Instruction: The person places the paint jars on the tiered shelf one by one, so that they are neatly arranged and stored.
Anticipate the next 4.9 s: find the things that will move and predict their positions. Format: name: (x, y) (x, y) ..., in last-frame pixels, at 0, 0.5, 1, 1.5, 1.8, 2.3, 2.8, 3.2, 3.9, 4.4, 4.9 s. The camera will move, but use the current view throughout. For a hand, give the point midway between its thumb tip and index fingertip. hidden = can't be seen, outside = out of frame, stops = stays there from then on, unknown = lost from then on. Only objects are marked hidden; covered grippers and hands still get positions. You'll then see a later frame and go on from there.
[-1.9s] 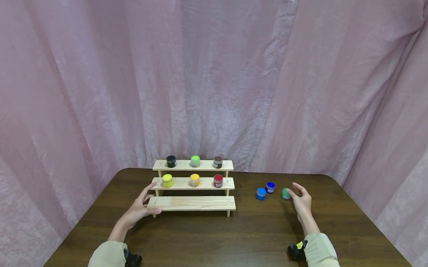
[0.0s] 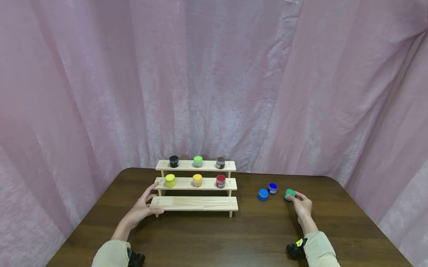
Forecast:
dark green paint jar: (290, 194) (290, 192) (282, 186) (266, 181) (250, 178) (224, 179) (201, 187) (184, 194) (171, 199) (169, 201) (168, 201)
right hand: (288, 193) (289, 189) (280, 184) (264, 178) (249, 175) (223, 177) (199, 185) (183, 193) (169, 198) (167, 199) (173, 197)

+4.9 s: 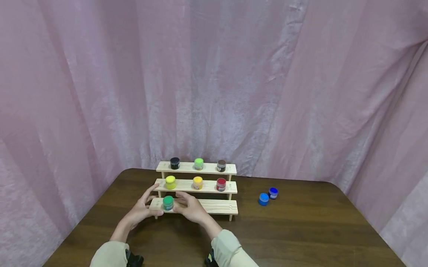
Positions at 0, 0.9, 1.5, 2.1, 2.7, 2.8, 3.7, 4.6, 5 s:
right hand: (173, 199) (201, 195) (242, 183) (266, 185) (265, 189) (265, 189) (262, 195) (261, 197) (262, 193)

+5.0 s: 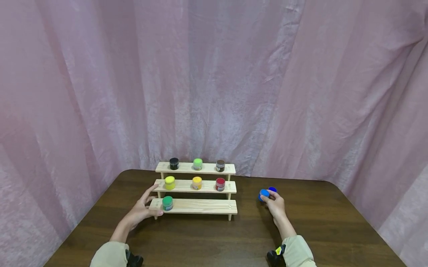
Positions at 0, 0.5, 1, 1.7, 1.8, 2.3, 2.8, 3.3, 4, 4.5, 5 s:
light blue paint jar: (263, 195) (254, 189) (247, 184) (218, 188) (215, 190) (201, 202) (197, 204) stops
right hand: (261, 193) (252, 187) (244, 181) (215, 185) (212, 187) (198, 200) (194, 202) (200, 200) (230, 198) (250, 194) (266, 185)

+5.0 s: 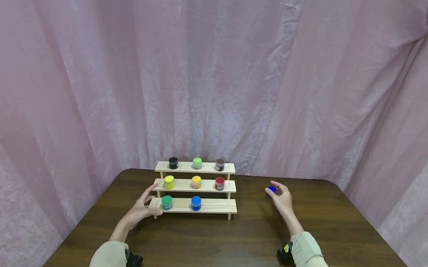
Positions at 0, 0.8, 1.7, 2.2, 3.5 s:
dark blue paint jar: (272, 191) (272, 191) (272, 190) (270, 187) (244, 183)
right hand: (266, 185) (271, 188) (271, 188) (268, 185) (243, 181)

